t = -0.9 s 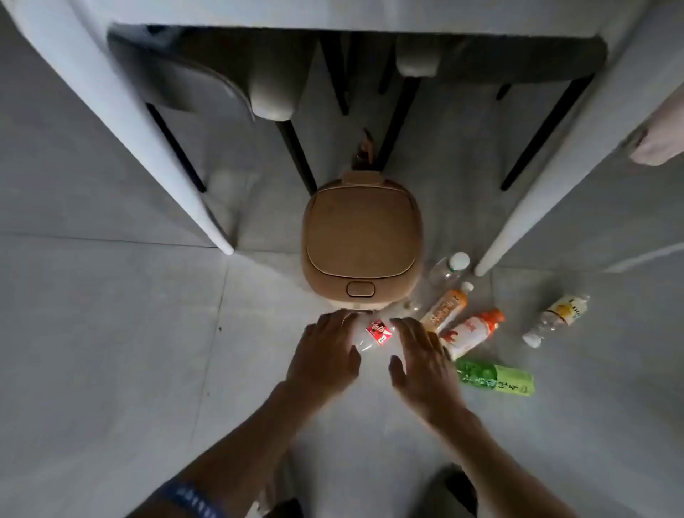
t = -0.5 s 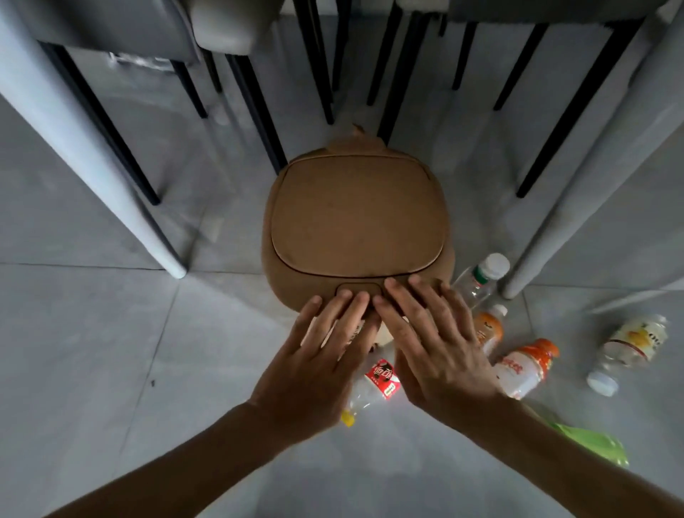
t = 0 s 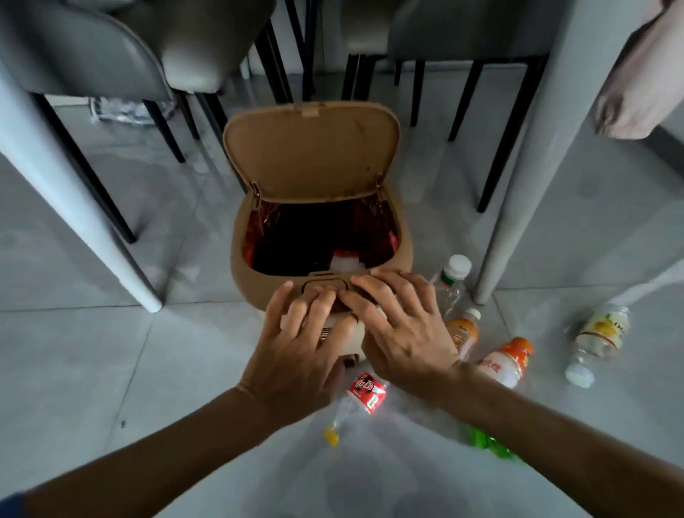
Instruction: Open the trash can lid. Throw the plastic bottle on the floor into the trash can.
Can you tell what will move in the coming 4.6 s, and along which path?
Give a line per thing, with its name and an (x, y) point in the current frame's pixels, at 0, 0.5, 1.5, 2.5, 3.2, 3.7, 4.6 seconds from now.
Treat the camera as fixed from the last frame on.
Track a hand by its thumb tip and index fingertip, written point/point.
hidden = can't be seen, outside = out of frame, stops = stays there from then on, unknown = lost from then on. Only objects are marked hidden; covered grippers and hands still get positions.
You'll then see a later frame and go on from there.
red-label bottle with yellow cap: (367, 393) (371, 391) (398, 157) hidden (325, 226) stops
clear bottle with green neck label and white cap: (446, 293) (446, 293) (485, 129) hidden (355, 222) stops
orange bottle with white cap: (462, 335) (462, 335) (462, 335) (462, 335) (459, 355) (462, 345) (291, 246)
white-label bottle with orange cap: (502, 366) (502, 366) (502, 366) (502, 366) (487, 384) (497, 344) (358, 248)
left hand: (350, 336)/(339, 318) (340, 418)/(373, 393) (440, 78)/(416, 59) (290, 224)/(295, 198) (482, 347)/(456, 335) (501, 355)/(473, 329) (313, 221)/(294, 168)
right hand: (372, 327)/(349, 289) (457, 302)/(455, 252) (550, 61)/(610, 33) (358, 224)/(358, 209) (517, 362)/(526, 364) (507, 323)/(499, 322) (345, 194)/(374, 168)

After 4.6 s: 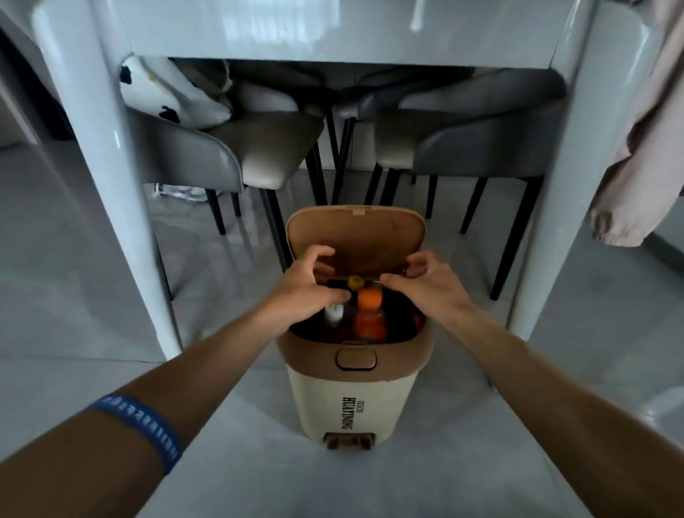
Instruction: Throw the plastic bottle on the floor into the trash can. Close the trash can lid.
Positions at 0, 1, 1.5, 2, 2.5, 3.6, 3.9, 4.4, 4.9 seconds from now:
brown trash can lid: (356, 237) (356, 237) (356, 237) (356, 237) (356, 237) (356, 237) (356, 237) (351, 278) (353, 298)
green plastic bottle: hidden outside (605, 447) (568, 382) (348, 287) (315, 325) (308, 333) hidden hidden
clear bottle with yellow label: (634, 443) (634, 443) (644, 443) (567, 405) (447, 259) (349, 331) (349, 326) (349, 326) hidden
left hand: (352, 297)/(338, 252) (531, 487)/(534, 457) (572, 420)/(560, 405) (571, 370)/(551, 351) (369, 261)/(366, 239) (319, 328)/(330, 321) (311, 251)/(302, 259) (326, 299)/(318, 288) (320, 330)/(316, 334)
right hand: (381, 276)/(404, 257) outside/(546, 510) (618, 445)/(609, 440) (568, 447)/(553, 411) (489, 210)/(512, 203) (350, 326)/(356, 333) (396, 262)/(390, 243) (379, 306)/(390, 286) (396, 340)/(397, 340)

